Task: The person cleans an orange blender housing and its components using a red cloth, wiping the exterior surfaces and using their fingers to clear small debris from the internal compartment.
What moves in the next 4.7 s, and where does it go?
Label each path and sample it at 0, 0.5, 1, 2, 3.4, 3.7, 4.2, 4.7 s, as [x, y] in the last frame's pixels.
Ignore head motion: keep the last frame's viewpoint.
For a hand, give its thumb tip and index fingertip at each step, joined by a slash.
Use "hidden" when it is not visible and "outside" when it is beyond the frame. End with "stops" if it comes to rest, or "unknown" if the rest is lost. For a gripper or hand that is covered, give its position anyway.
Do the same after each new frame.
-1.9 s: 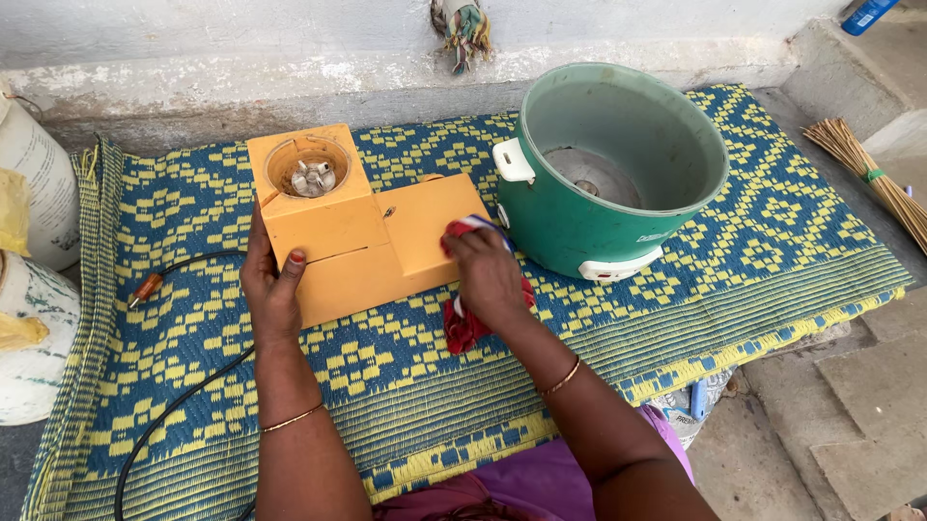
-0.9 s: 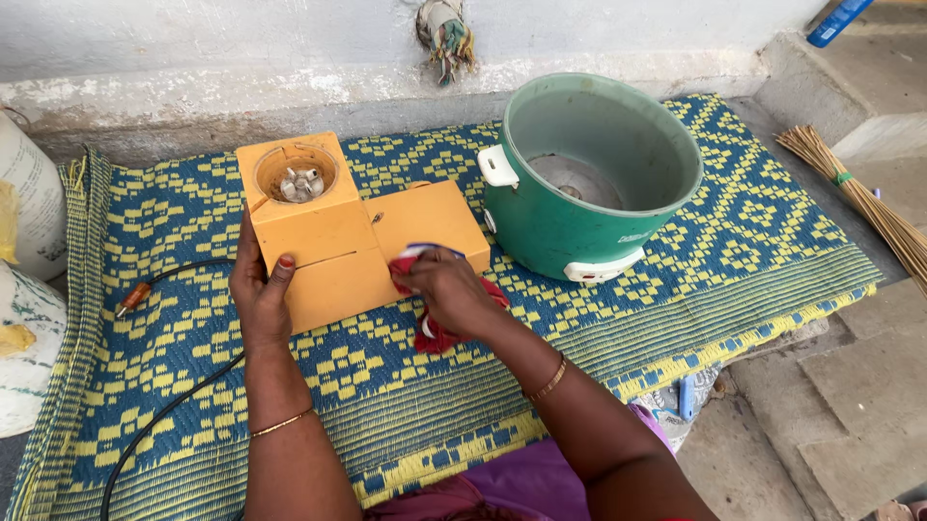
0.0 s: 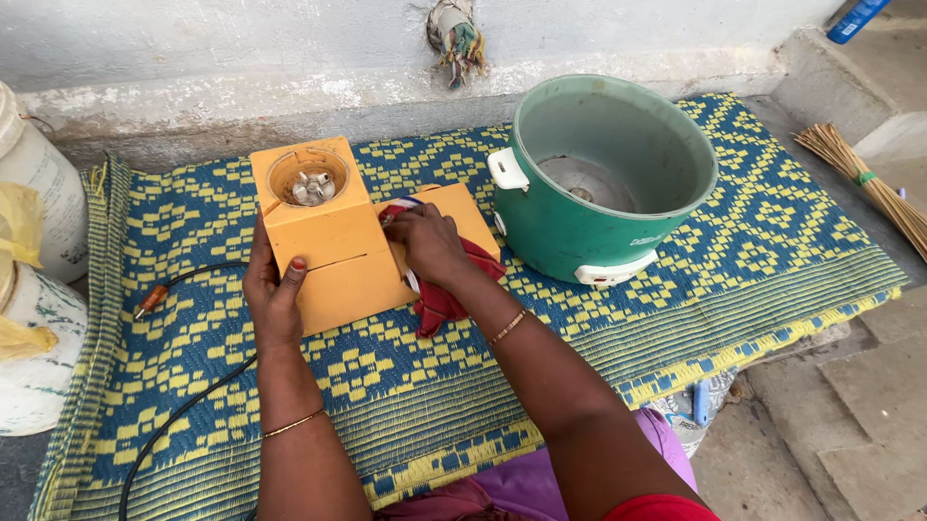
orange blender housing: [345, 250] [344, 249] [350, 248] [370, 243] [354, 252] [362, 250] [363, 248] [373, 247]
red cloth: [443, 287] [443, 290] [450, 251] [449, 317] [446, 261] [463, 270] [459, 308] [436, 300]
left hand: [304, 253]/[266, 212] [303, 251]/[269, 210] [309, 253]/[266, 211] [306, 250]/[266, 208] [306, 261]/[260, 217] [308, 263]/[260, 217] [303, 266]/[260, 219] [262, 275]/[265, 219]
right hand: [402, 239]/[381, 227] [418, 249]/[389, 239] [437, 186]/[435, 174] [464, 269]/[511, 247] [420, 198]/[422, 176] [460, 202]/[468, 179] [480, 247]/[499, 224] [408, 325]/[404, 282]

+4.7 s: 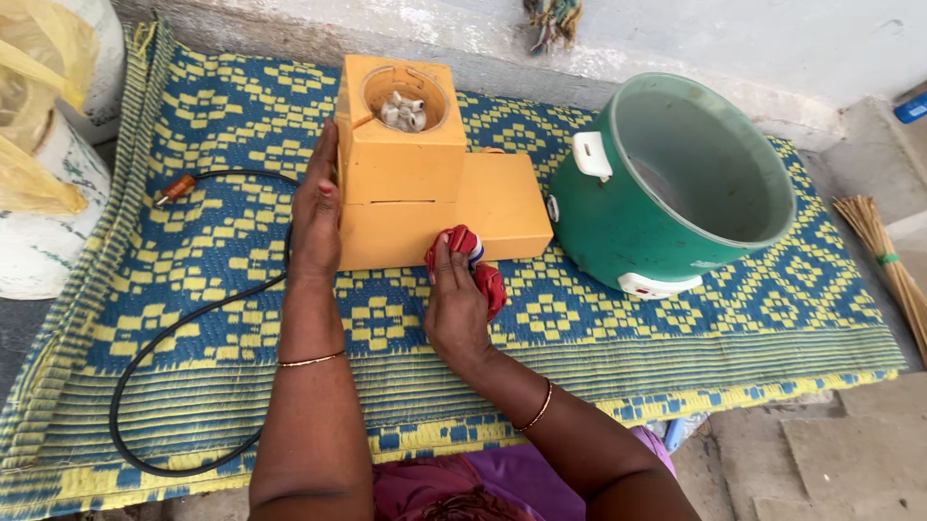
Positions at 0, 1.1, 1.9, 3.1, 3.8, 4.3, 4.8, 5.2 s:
orange blender housing: [420, 192] [415, 189] [424, 192] [410, 186] [383, 196] [381, 207] [390, 199] [386, 214]
red cloth: [472, 263] [421, 245] [531, 263] [541, 313] [543, 360] [528, 339] [527, 341] [532, 334]
black power cord with orange plug: [127, 373] [127, 373] [127, 373] [127, 373] [127, 373] [127, 373] [113, 394] [50, 303]
left hand: [328, 184]/[331, 128] [250, 181]/[299, 125] [364, 194]/[338, 141] [358, 195]/[322, 135] [332, 184]/[327, 165] [275, 174]/[264, 157] [269, 260]/[256, 249] [308, 131]/[299, 125]
right hand: [436, 280]/[447, 237] [363, 283]/[322, 264] [487, 300]/[462, 285] [540, 268]/[531, 250] [527, 302]/[531, 276] [518, 261]/[528, 258] [523, 260]/[532, 260] [528, 252]/[536, 243]

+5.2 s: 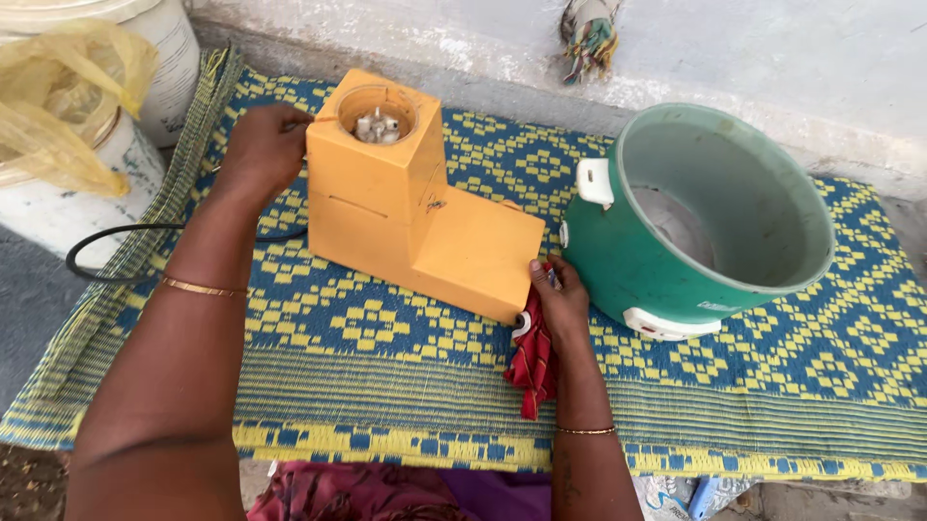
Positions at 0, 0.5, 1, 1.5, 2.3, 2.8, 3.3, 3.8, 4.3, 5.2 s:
orange blender housing: [406, 214] [402, 201] [425, 209] [438, 204] [437, 224] [445, 220] [438, 239] [436, 227] [443, 220] [440, 213]
red cloth: [532, 347] [540, 340] [462, 416] [449, 413] [480, 163] [493, 180] [471, 184] [487, 195] [510, 228] [525, 281]
black power cord with orange plug: [75, 253] [211, 154] stops
left hand: [313, 127]/[311, 123] [326, 112]/[322, 113] [346, 46]/[377, 80] [408, 40]/[418, 87] [422, 224]/[398, 153] [422, 226]/[402, 152] [420, 228]/[404, 156] [419, 227]/[398, 154] [422, 227]/[400, 152] [432, 214]/[437, 205]
right hand: [532, 261]/[548, 254] [517, 268]/[551, 226] [462, 339]/[502, 322] [446, 347]/[474, 328] [462, 186]/[444, 145] [511, 184]/[492, 153] [401, 170]/[389, 146] [439, 199]/[430, 180] [476, 229]/[461, 208] [502, 291]/[485, 262]

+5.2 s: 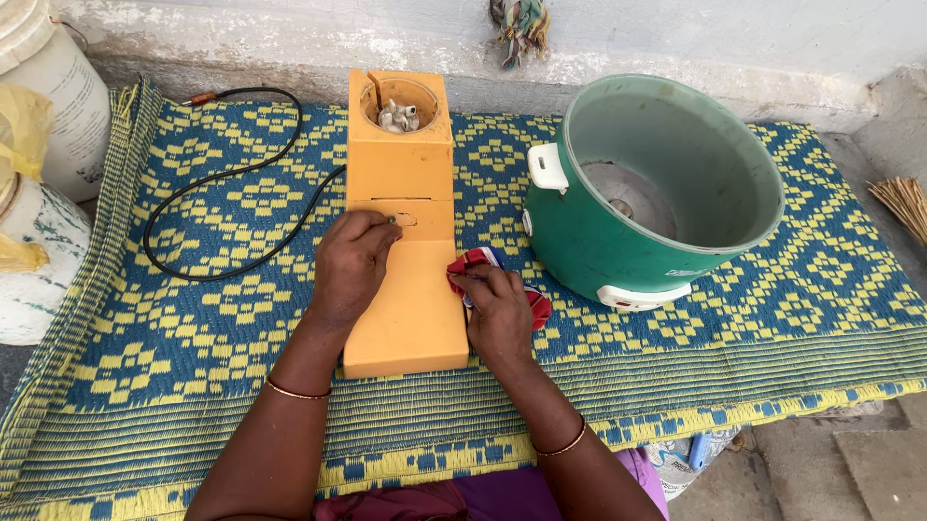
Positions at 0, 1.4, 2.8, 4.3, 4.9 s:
red cloth: [500, 287] [458, 243] [478, 253] [518, 299] [518, 299]
left hand: [394, 238]/[398, 228] [340, 229]/[348, 220] [337, 227]/[330, 206] [391, 248]/[388, 225] [380, 238]/[375, 228]
right hand: [479, 300]/[457, 275] [401, 257]/[378, 238] [424, 271]/[404, 255] [410, 247]/[414, 240] [414, 235]/[417, 229]

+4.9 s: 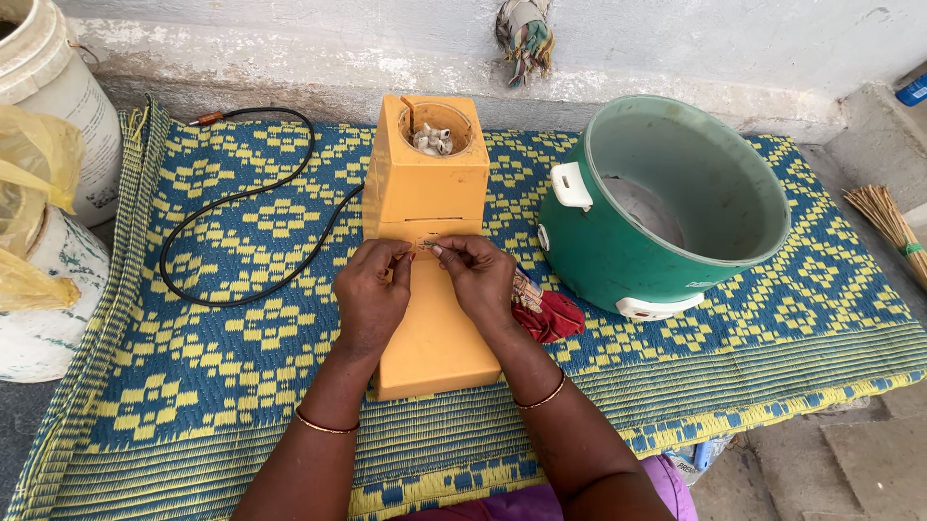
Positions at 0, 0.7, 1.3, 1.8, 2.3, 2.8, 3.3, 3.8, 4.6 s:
left hand: [409, 254]/[404, 245] [409, 251]/[402, 248] [415, 250]/[415, 242] [410, 252]/[423, 235] [410, 255]/[421, 236] [409, 246]/[406, 243] [412, 248]/[407, 245] [409, 251]/[403, 247] [428, 244]/[330, 186]
right hand: [438, 250]/[440, 244] [433, 246]/[436, 240] [434, 242]/[445, 243] [434, 240]/[451, 245] [442, 249]/[450, 246] [440, 267]/[425, 235] [436, 271]/[428, 238] [428, 249]/[449, 259] [437, 246]/[452, 256]

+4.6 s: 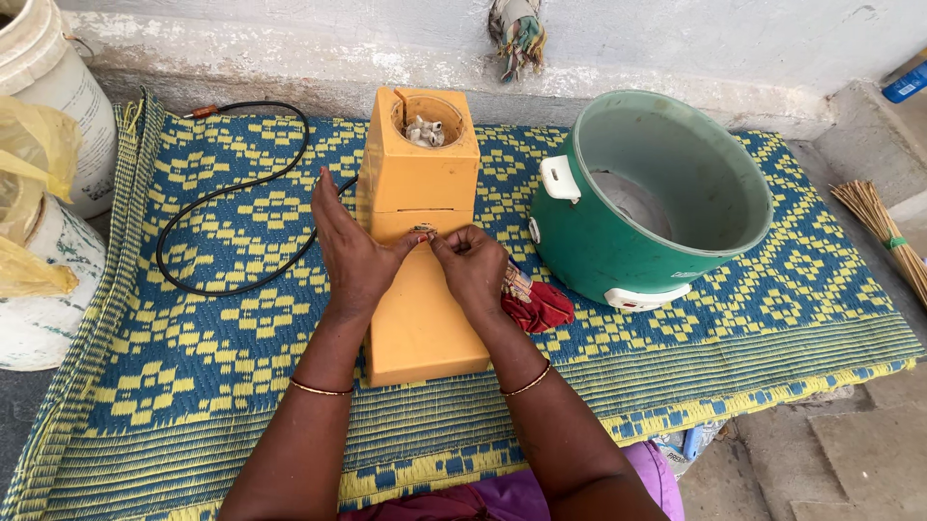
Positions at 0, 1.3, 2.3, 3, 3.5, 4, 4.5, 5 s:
red cloth: [536, 304] [536, 304] [536, 304] [536, 304] [536, 304] [536, 304] [498, 287] [454, 184]
left hand: [424, 235]/[327, 176] [429, 225]/[367, 156] [438, 241]/[364, 164] stops
right hand: [432, 238]/[447, 247] [429, 235]/[445, 249] [451, 238]/[465, 253] [450, 234]/[463, 250] [437, 236]/[452, 251] [435, 233]/[449, 244] [506, 280]/[518, 268] [437, 209]/[430, 178]

